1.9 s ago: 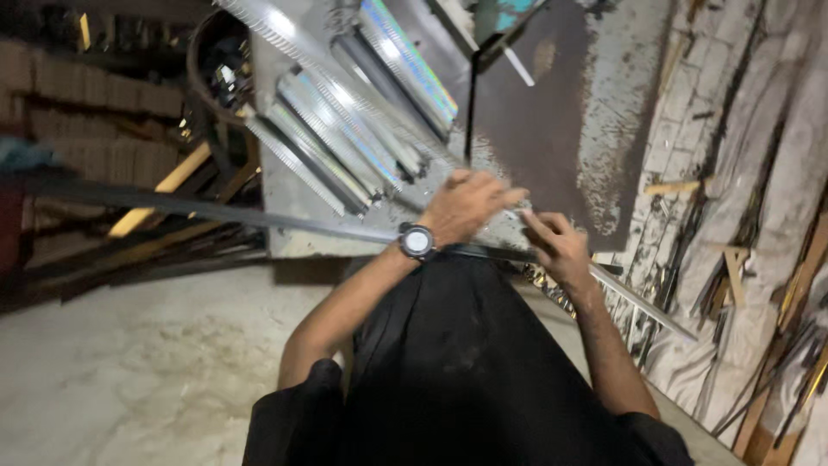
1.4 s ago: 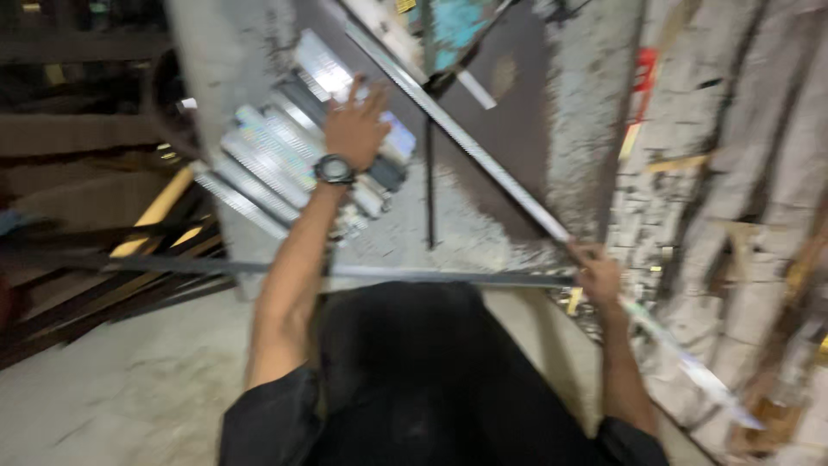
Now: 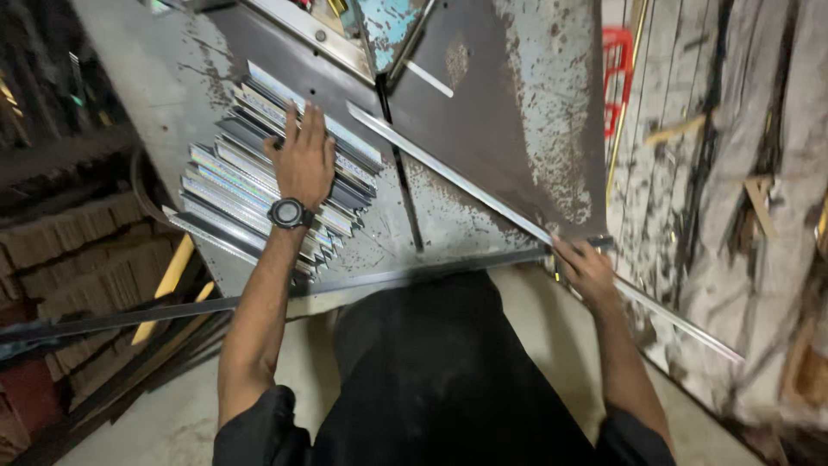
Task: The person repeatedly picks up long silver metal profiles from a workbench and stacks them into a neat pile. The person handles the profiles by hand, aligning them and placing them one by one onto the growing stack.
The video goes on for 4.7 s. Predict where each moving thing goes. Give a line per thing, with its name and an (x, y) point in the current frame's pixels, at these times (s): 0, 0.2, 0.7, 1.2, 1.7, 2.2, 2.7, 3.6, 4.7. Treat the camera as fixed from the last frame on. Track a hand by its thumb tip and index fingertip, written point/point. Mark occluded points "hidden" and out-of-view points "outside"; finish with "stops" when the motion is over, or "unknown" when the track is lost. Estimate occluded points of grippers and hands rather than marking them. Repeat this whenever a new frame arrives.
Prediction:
long silver profile strip: (543, 234) (465, 184) (552, 225) (424, 145) (492, 182) (366, 103) (437, 147) (322, 88) (317, 82)
left hand: (332, 135)/(319, 102) (350, 138)/(341, 101) (336, 125)/(332, 94) (353, 129)/(345, 96) (341, 119)/(334, 93) (349, 123)/(337, 90) (337, 112)/(329, 85) (337, 119)/(326, 86) (348, 107)/(323, 83)
right hand: (554, 252)/(551, 235) (504, 215)/(497, 195) (578, 256)/(579, 236) (475, 187)/(468, 168) (558, 240)/(565, 222) (452, 167)/(452, 147) (487, 181)/(492, 175) (389, 129)/(400, 129) (481, 172)/(486, 175)

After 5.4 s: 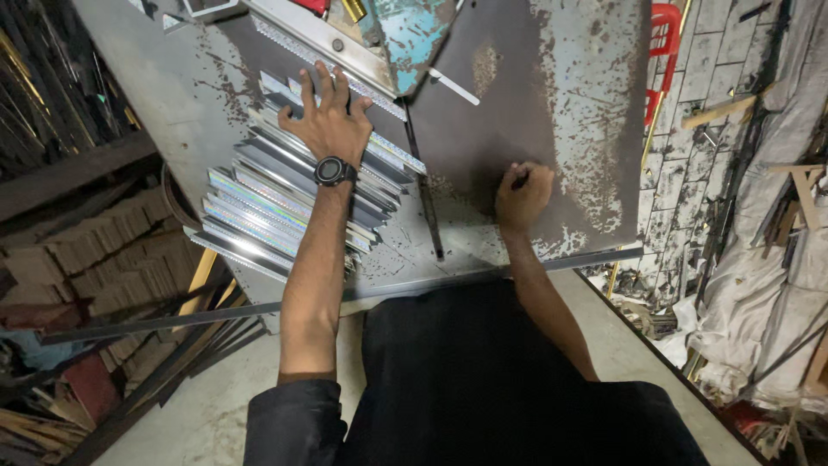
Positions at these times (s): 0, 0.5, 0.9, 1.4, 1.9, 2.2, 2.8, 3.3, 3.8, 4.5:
long silver profile strip: (330, 70) (327, 71) (333, 91) hidden hidden hidden hidden hidden hidden hidden
long silver profile strip: (349, 295) (349, 295) (349, 295) (349, 295) (349, 295) (349, 295) (349, 295) (358, 256) (361, 247) (372, 205)
pile of short silver profiles: (298, 192) (298, 192) (298, 192) (243, 219) (260, 207) (270, 188) (285, 174) (295, 167) stops
left hand: (360, 94)/(338, 71) (359, 96)/(338, 73) (362, 116)/(346, 92) (223, 242)/(200, 245) (278, 212)/(239, 224) (267, 215)/(235, 223) (259, 222)/(230, 223) (283, 257)/(255, 253) (319, 270)/(304, 257) (333, 241)/(313, 245)
right hand: (515, 164)/(520, 173) (517, 162)/(521, 170) (519, 165)/(524, 172) (325, 173)/(330, 126) (279, 199)/(301, 138) (280, 180)/(294, 122) (320, 143)/(317, 125) (443, 32)/(449, 19) (425, 33)/(427, 15) (490, 231)/(493, 220)

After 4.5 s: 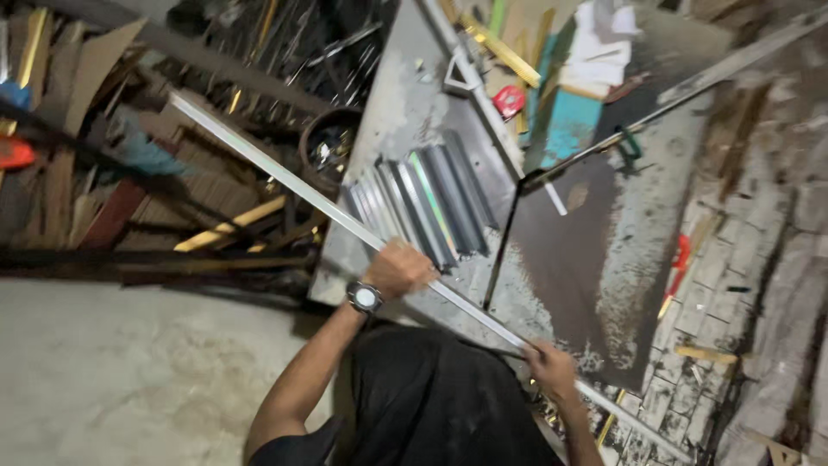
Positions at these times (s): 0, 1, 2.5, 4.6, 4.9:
long silver profile strip: (433, 282) (571, 347) (529, 306) (515, 264) (525, 287)
left hand: (431, 270)/(412, 266) (479, 206)/(475, 186) (494, 217)/(505, 188) unknown
right hand: (525, 346)/(528, 341) (589, 350)/(586, 324) (557, 329)/(562, 309) (555, 302)/(562, 288) (573, 331)/(580, 329)

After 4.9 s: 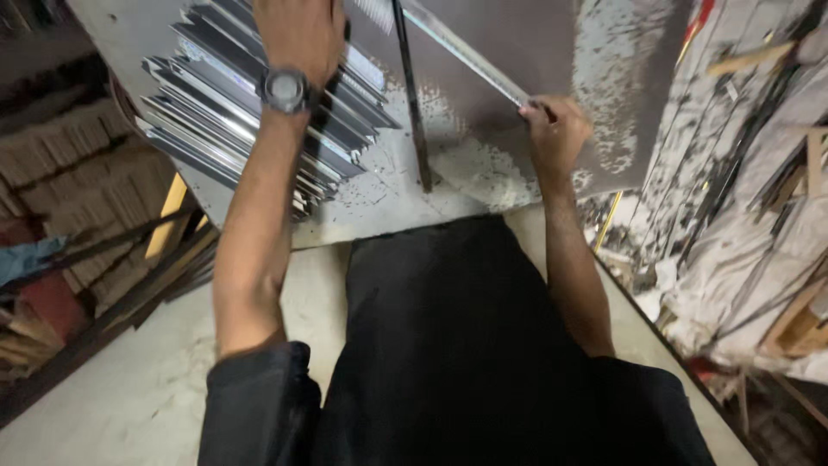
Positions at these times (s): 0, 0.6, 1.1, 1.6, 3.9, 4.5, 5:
long silver profile strip: (466, 56) outside outside outside outside stops
right hand: (531, 103)/(540, 96) outside/(423, 2) (409, 8)/(421, 18) (527, 98)/(533, 107) (523, 95)/(525, 108) (522, 94)/(524, 107) (520, 89)/(523, 99)

